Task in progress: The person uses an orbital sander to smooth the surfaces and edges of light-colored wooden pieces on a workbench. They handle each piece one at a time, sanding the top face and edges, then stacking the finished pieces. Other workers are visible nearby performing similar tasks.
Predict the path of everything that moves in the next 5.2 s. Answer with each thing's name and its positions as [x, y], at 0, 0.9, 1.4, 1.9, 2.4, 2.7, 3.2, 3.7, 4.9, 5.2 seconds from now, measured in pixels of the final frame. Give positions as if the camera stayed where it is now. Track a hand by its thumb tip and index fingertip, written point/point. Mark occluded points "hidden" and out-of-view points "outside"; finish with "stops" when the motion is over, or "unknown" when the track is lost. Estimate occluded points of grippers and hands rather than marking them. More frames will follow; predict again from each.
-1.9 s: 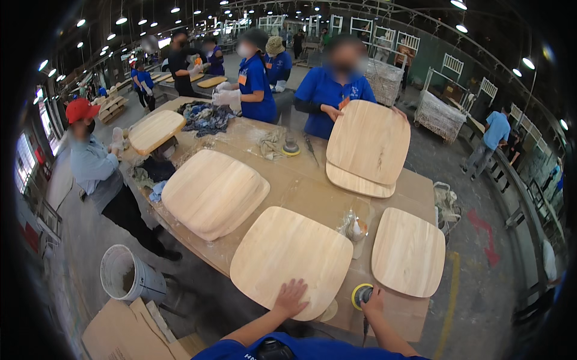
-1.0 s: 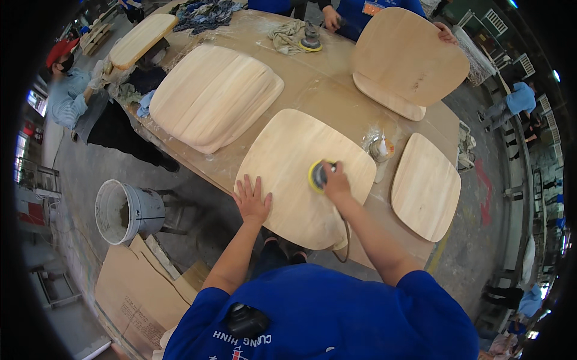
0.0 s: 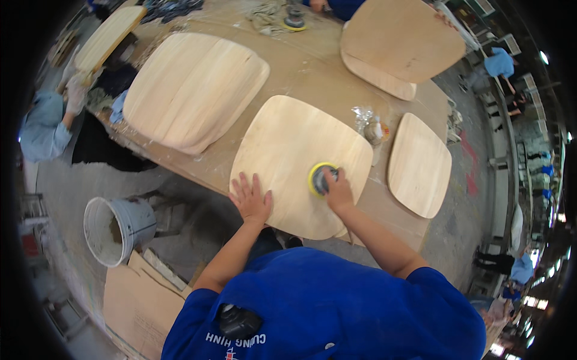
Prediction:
orbital sander with yellow pad: [323, 179] [265, 161] [328, 217] [371, 213] [371, 196] stops
light wooden chair seat: [301, 166] [301, 166] [301, 166] [301, 166] [301, 166] [300, 166] [324, 163] [423, 175] [429, 175] [429, 175]
left hand: [268, 193]/[254, 175] [233, 184]/[230, 174] [244, 180]/[233, 166] [240, 179]/[233, 166] [238, 178]/[229, 165] [239, 171]/[227, 164] [240, 166]/[240, 165] [375, 162]/[368, 153] [188, 328]/[178, 327] outside
right hand: [326, 191]/[324, 170] [275, 166]/[263, 151] [336, 226]/[326, 212] [368, 221]/[382, 204] [358, 205]/[363, 192] [332, 206]/[340, 208] [358, 192]/[364, 186] [425, 209]/[421, 207] [291, 210]/[284, 198] [243, 288]/[234, 285]

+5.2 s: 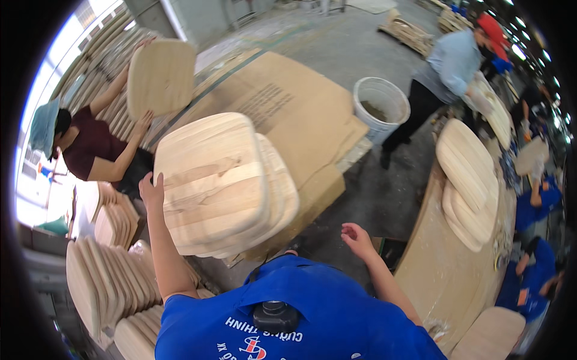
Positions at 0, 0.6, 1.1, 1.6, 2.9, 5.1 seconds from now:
orbital sander with yellow pad: [395, 342] [395, 342] [395, 342] [395, 342] [395, 342] [449, 354]
light wooden chair seat with dark grain marks: [209, 178] [213, 181] [254, 193] [437, 228] [450, 294] [462, 311]
left hand: [162, 175]/[152, 174] [182, 199]/[171, 209] [218, 170]/[205, 180] [432, 213]/[426, 182] [486, 231]/[482, 234] [514, 307]/[511, 299]
right hand: [341, 235]/[342, 226] [275, 185]/[282, 174] [325, 221]/[330, 211] [421, 270]/[416, 262] [426, 354]/[425, 358] [424, 359]/[456, 351]

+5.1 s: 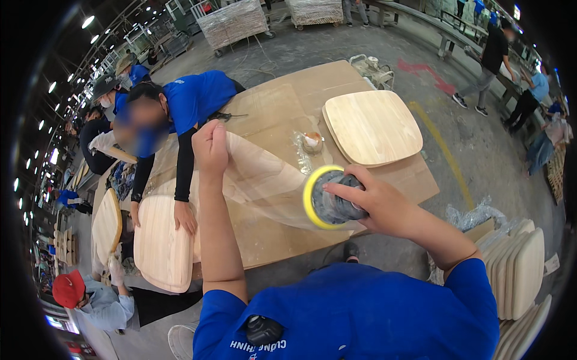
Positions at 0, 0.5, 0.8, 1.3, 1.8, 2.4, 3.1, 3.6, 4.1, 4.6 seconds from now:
orbital sander with yellow pad: [332, 198] [325, 195] [306, 177] [360, 197] [358, 192] [348, 188] [348, 188] [347, 189] [347, 189] [294, 224]
light wooden chair seat with dark grain marks: [275, 184] [273, 183] [270, 189] [254, 218] [248, 243] [255, 238] [282, 214] stops
left hand: [220, 125]/[217, 138] [218, 127]/[214, 142] [216, 131]/[215, 144] [162, 163]/[174, 167] [146, 224]/[160, 217] [166, 236]/[179, 240] [266, 264]/[251, 259] [335, 217]/[324, 199] [266, 237]/[245, 238] [264, 243]/[245, 244]
right hand: [355, 213]/[322, 188] [344, 210]/[320, 176] [328, 193]/[310, 151] [366, 203]/[357, 180] [364, 198]/[358, 178] [331, 221]/[331, 231] [340, 223]/[340, 204] [354, 195]/[349, 176] [353, 194]/[346, 175] [305, 220]/[289, 221]

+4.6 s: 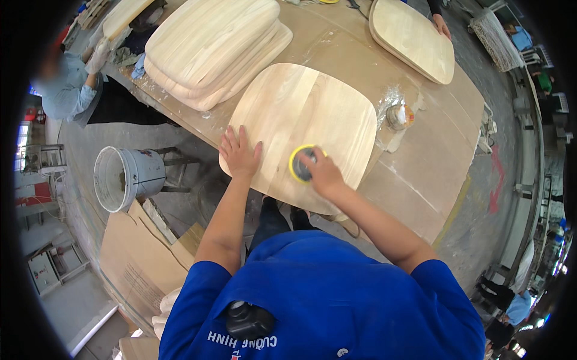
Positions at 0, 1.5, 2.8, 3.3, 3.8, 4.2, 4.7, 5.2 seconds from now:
orbital sander with yellow pad: [306, 163] [288, 117] [247, 136] [268, 92] [256, 105] [279, 84] [263, 125] [335, 101]
left hand: [259, 144]/[241, 127] [262, 149]/[247, 131] [234, 168]/[234, 156] [122, 281]/[158, 232] [131, 276]/[156, 237] [114, 273]/[166, 228] [150, 214]/[171, 214] [160, 227]/[156, 224]
right hand: [317, 170]/[303, 154] [300, 128]/[292, 107] [265, 147]/[251, 126] [279, 100]/[277, 77] [270, 115]/[261, 96] [285, 88]/[282, 73] [268, 137]/[258, 117] [339, 105]/[342, 87]

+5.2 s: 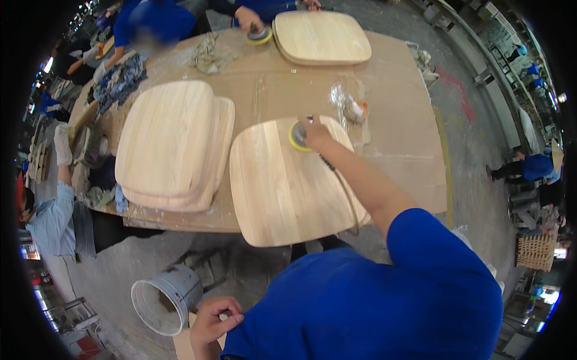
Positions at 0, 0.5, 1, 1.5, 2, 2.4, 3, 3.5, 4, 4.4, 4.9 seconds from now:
orbital sander with yellow pad: [302, 135] [348, 196] [380, 178] [383, 175] stops
left hand: [243, 318]/[237, 318] outside/[249, 318] [257, 301]/[262, 288] [250, 344]/[261, 294] outside/[268, 304] [248, 359]/[266, 322] [246, 347]/[247, 329] [250, 350]/[244, 343] [248, 349]/[242, 340] outside/[252, 344] outside/[262, 346]
right hand: [305, 136]/[298, 119] [354, 206]/[347, 184] [380, 183]/[383, 165] [382, 180]/[385, 162] [345, 177]/[350, 156] [283, 258]/[271, 252] [278, 307]/[265, 303] [279, 320]/[264, 311] [277, 324]/[255, 310] [273, 312]/[251, 305] [255, 303]/[241, 306]

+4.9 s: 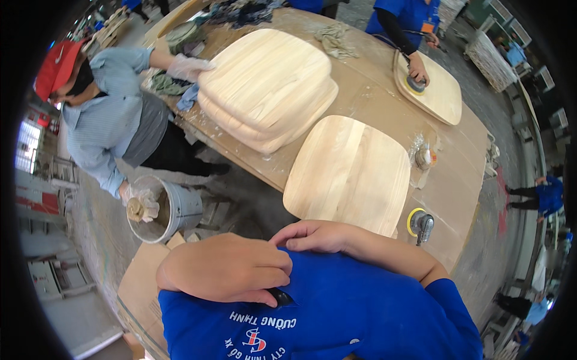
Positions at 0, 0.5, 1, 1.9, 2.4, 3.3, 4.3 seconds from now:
light wooden chair seat with dark grain marks: [348, 177] [350, 181] [350, 183] [453, 213] [454, 193] [472, 241] [472, 241]
left hand: [272, 305]/[283, 285] [286, 188]/[280, 183] [288, 172]/[286, 173] [426, 188]/[419, 180] [428, 181]/[421, 179] unknown
right hand: [286, 248]/[263, 246] [384, 207]/[394, 206] [391, 209]/[392, 212] [467, 243]/[462, 243] [465, 222]/[467, 224] [333, 222]/[328, 208] [237, 342]/[232, 334]

